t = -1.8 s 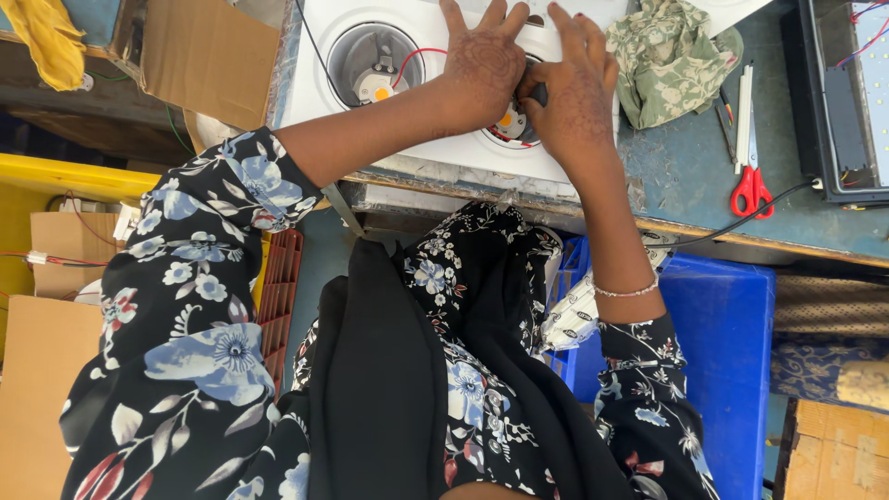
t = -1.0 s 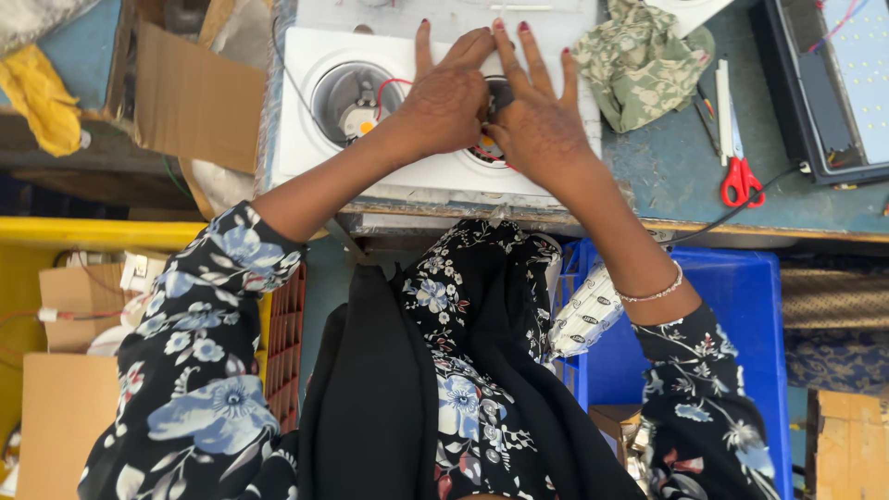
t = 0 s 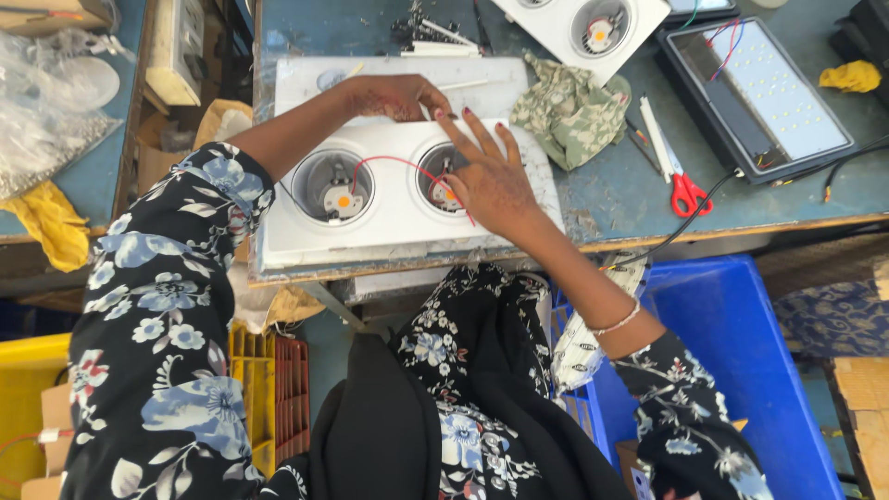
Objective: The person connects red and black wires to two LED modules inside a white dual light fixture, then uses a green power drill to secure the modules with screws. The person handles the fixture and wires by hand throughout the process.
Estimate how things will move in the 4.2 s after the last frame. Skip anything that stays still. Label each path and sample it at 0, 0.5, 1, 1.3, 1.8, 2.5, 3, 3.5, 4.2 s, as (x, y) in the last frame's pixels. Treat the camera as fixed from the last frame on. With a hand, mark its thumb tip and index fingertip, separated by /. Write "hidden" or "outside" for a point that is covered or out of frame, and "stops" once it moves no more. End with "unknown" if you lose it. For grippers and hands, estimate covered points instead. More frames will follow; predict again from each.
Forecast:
left hand: (419, 127)/(440, 122) (431, 138)/(428, 144) (426, 131)/(426, 134) (419, 139)/(424, 140) (416, 139)/(420, 139) (425, 144)/(427, 144) (424, 133)/(426, 137) (428, 132)/(424, 135) (436, 121)/(424, 125)
right hand: (444, 186)/(458, 188) (449, 181)/(462, 192) (449, 177)/(458, 187) (450, 177)/(458, 187) (449, 174)/(461, 185) (450, 171)/(464, 185) (446, 172)/(461, 186) (457, 169)/(461, 177) (444, 170)/(447, 165)

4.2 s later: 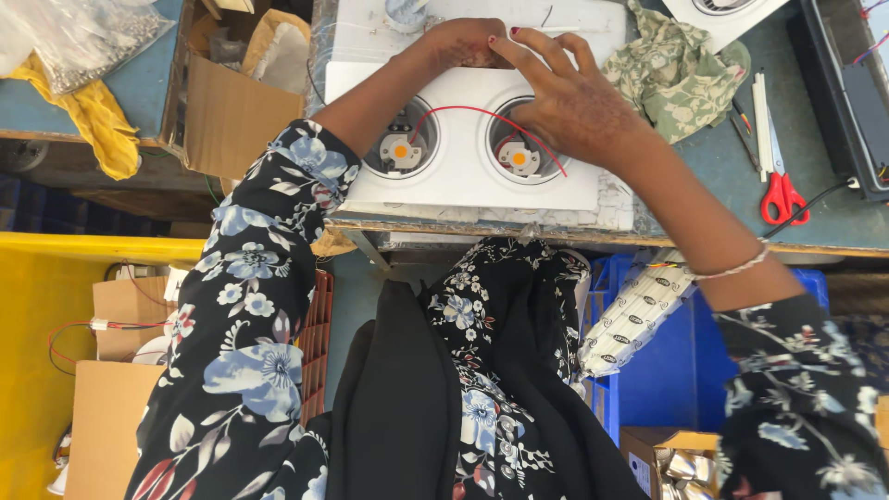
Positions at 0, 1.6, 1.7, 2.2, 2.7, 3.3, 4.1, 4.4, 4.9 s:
left hand: (511, 64)/(496, 67) (535, 80)/(536, 68) (526, 117)/(523, 112) (512, 129)/(515, 116) (512, 131)/(518, 121) (514, 131)/(520, 124) (516, 163)/(501, 163) (514, 160)/(499, 161) (518, 128)/(519, 133)
right hand: (524, 129)/(528, 124) (556, 101)/(572, 93) (553, 100)/(570, 89) (529, 148)/(552, 75) (540, 143)/(558, 75) (539, 142)/(557, 68) (539, 140)/(556, 64) (541, 141)/(562, 70) (614, 141)/(615, 124)

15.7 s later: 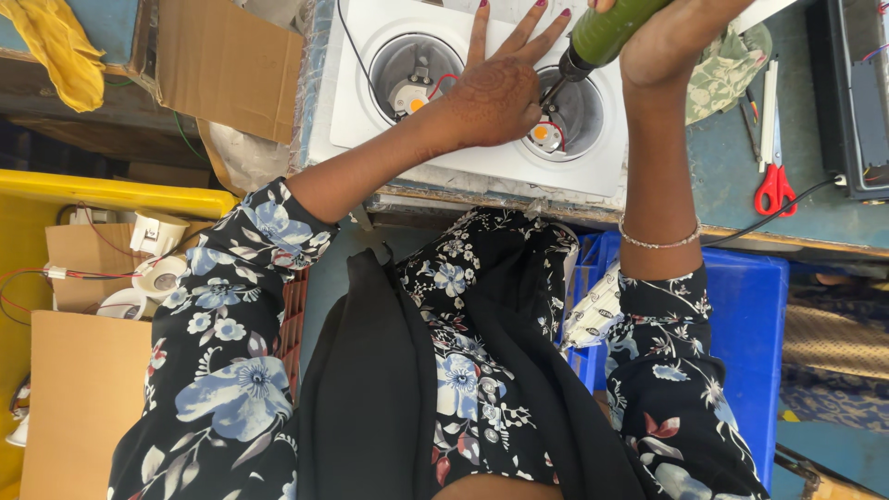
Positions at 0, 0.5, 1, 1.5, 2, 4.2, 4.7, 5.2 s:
green power drill: hidden (625, 12) outside outside (716, 6) hidden hidden (676, 20)
left hand: (529, 107)/(513, 116) (540, 113)/(519, 119) (532, 128)/(514, 124) (535, 117)/(512, 117) (533, 127)/(513, 125) (540, 115)/(530, 122) (530, 101)/(544, 85) (543, 99)/(538, 107)

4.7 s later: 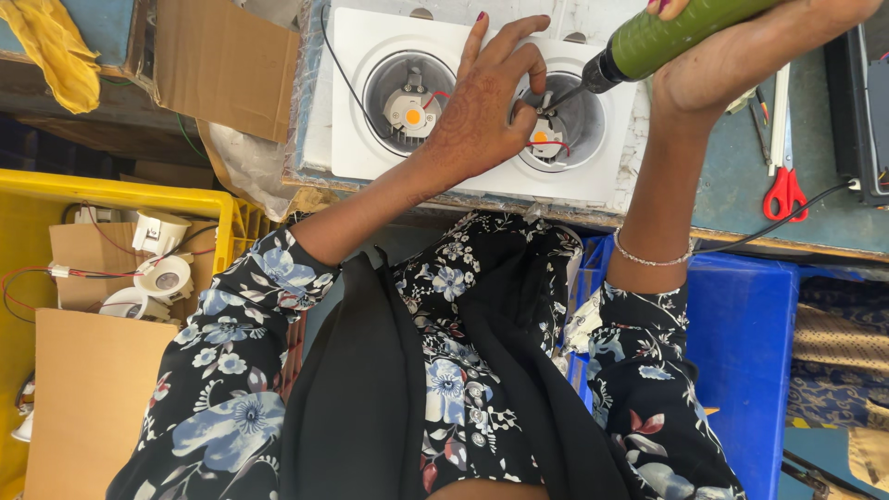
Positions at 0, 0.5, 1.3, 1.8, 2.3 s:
green power drill: hidden (669, 27) (671, 22) (698, 23) hidden
left hand: (516, 108)/(531, 91) (530, 105)/(526, 113) (528, 107)/(524, 113) (531, 119)/(524, 121) (534, 113)/(525, 116)

